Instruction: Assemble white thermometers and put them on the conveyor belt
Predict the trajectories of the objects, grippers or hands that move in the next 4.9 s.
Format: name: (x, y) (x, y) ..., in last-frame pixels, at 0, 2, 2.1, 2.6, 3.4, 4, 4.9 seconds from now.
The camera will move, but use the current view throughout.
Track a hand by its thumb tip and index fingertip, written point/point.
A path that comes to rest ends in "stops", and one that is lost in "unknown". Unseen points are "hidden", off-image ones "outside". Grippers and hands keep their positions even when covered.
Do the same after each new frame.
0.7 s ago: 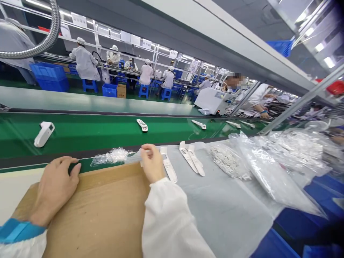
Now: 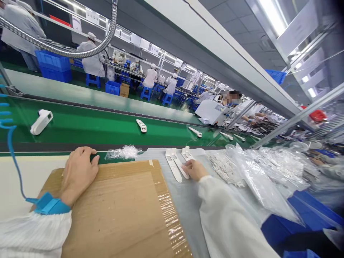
white thermometer: (141, 126) hidden (122, 120) (111, 132) (91, 156) (99, 159) (126, 159)
white plastic thermometer cover: (173, 166) (173, 166) (173, 166) (173, 166) (173, 166) (179, 162) (127, 161)
white plastic thermometer cover: (189, 157) (193, 164) stops
right hand: (184, 164)/(187, 165) (125, 165)/(123, 166) (126, 165)/(123, 166) (128, 160)/(126, 162) (125, 159)/(123, 164) (175, 153)/(172, 152) (135, 155)/(129, 153)

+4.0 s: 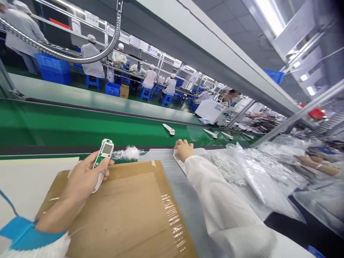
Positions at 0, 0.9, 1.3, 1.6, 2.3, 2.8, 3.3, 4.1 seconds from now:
white thermometer: (103, 161) (131, 159) (140, 168) (128, 165) (97, 127) (26, 125) stops
white thermometer: (169, 129) (169, 129) (169, 129) (169, 129) (169, 129) (169, 129) (129, 126) (113, 162)
white plastic thermometer cover: (180, 162) (130, 162) hidden hidden hidden hidden hidden hidden
left hand: (113, 156)/(110, 157) (129, 168)/(129, 157) (134, 179)/(128, 172) (135, 170)/(130, 157) (93, 131)/(89, 128) (106, 159)/(102, 144) (104, 163)/(103, 152) (115, 165)/(119, 162)
right hand: (176, 153)/(173, 152) (137, 156)/(132, 154) (147, 150)/(138, 159) (134, 159)/(126, 161) (138, 156)/(134, 158) (143, 145)/(142, 142) (134, 131)/(136, 126) (132, 160)/(133, 164)

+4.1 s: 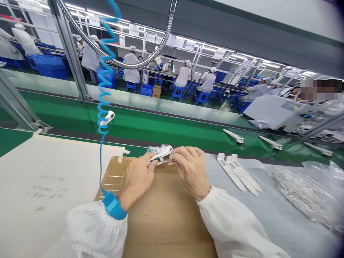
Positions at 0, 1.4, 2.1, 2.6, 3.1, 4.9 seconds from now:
white thermometer: (160, 156) (175, 154) (187, 164) (173, 159) (171, 160) hidden
white plastic thermometer cover: (231, 173) (160, 157) hidden hidden hidden hidden
left hand: (155, 159)/(158, 157) (161, 160)/(160, 151) (173, 177)/(165, 170) (170, 166)/(164, 153) (172, 165)/(170, 153) unknown
right hand: (171, 157)/(172, 161) (170, 154)/(165, 153) (188, 150)/(180, 159) (177, 150)/(166, 153) (176, 152)/(164, 156) unknown

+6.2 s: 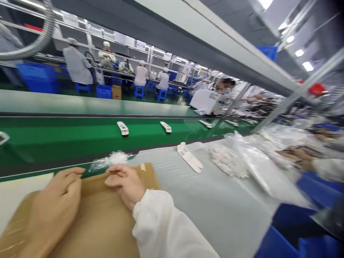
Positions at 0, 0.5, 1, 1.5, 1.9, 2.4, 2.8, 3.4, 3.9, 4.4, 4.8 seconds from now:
white thermometer: (123, 128) (123, 128) (107, 137) (118, 163) (87, 159) (94, 165) (81, 165) (93, 161) (97, 171) (102, 170) (102, 170)
white plastic thermometer cover: (189, 158) (189, 158) (189, 158) (189, 158) (189, 158) (189, 158) (189, 158) (173, 151) (94, 175) (100, 173) (101, 173)
left hand: (73, 181)/(83, 180) (71, 183)/(83, 183) (60, 174)/(60, 160) (90, 181)/(95, 185) (64, 171)/(72, 182) (73, 176)/(78, 184) (67, 172)/(73, 183) (66, 168)/(85, 171) (91, 178)/(93, 168) (95, 180)/(97, 170) (93, 180)/(97, 170)
right hand: (102, 184)/(108, 171) (117, 141)/(118, 138) (97, 136)/(97, 133) (101, 165)/(102, 166) (109, 158)/(110, 162) (97, 164)/(100, 169) (140, 151)/(140, 150) (169, 136)/(167, 136) (97, 176)/(100, 166) (107, 171)/(104, 162) (106, 172)/(104, 162)

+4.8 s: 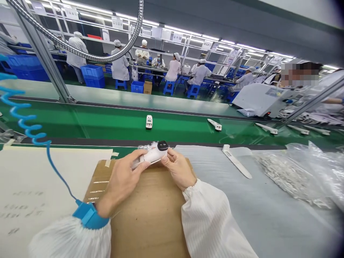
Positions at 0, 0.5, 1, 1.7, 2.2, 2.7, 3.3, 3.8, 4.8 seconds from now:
white thermometer: (152, 155) (170, 168) (141, 164) (112, 115) (87, 115) (1, 113) stops
white thermometer: (149, 122) (149, 122) (149, 122) (149, 122) hidden hidden (137, 162) (124, 154) (134, 155)
white thermometer: (215, 124) (215, 124) (215, 124) (215, 124) (215, 124) (215, 124) (215, 124) (215, 124) (98, 134)
left hand: (149, 160)/(150, 153) (167, 180)/(162, 169) (157, 164)/(155, 152) (117, 117)/(110, 121) unknown
right hand: (161, 156)/(155, 148) (175, 147)/(169, 158) (153, 155)/(147, 157) (156, 155)/(154, 157) (158, 161)/(156, 152) (156, 158)/(153, 154) (147, 165)/(146, 172) (154, 159)/(151, 165) (113, 139)/(109, 132)

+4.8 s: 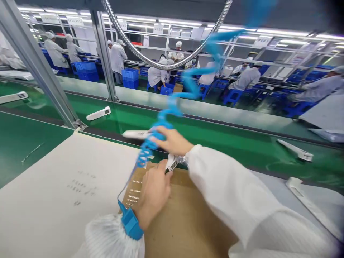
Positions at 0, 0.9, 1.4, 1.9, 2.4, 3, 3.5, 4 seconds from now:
white thermometer: (172, 163) (176, 177) (179, 167) (197, 187) (179, 176) (154, 128) (141, 126) (141, 126)
white thermometer: (141, 135) (131, 151) (131, 151) (131, 151) (131, 151) (131, 151) (138, 152) (149, 153)
white thermometer: (296, 150) (296, 150) (296, 150) (296, 150) (296, 150) (296, 150) (250, 137) (206, 147)
white plastic thermometer cover: (312, 208) (219, 180) (177, 167) hidden hidden hidden hidden hidden
left hand: (168, 172)/(169, 167) (189, 175)/(183, 181) (185, 174)/(181, 160) (198, 199)/(187, 186) (196, 184)/(191, 168) (164, 132)/(157, 131) unknown

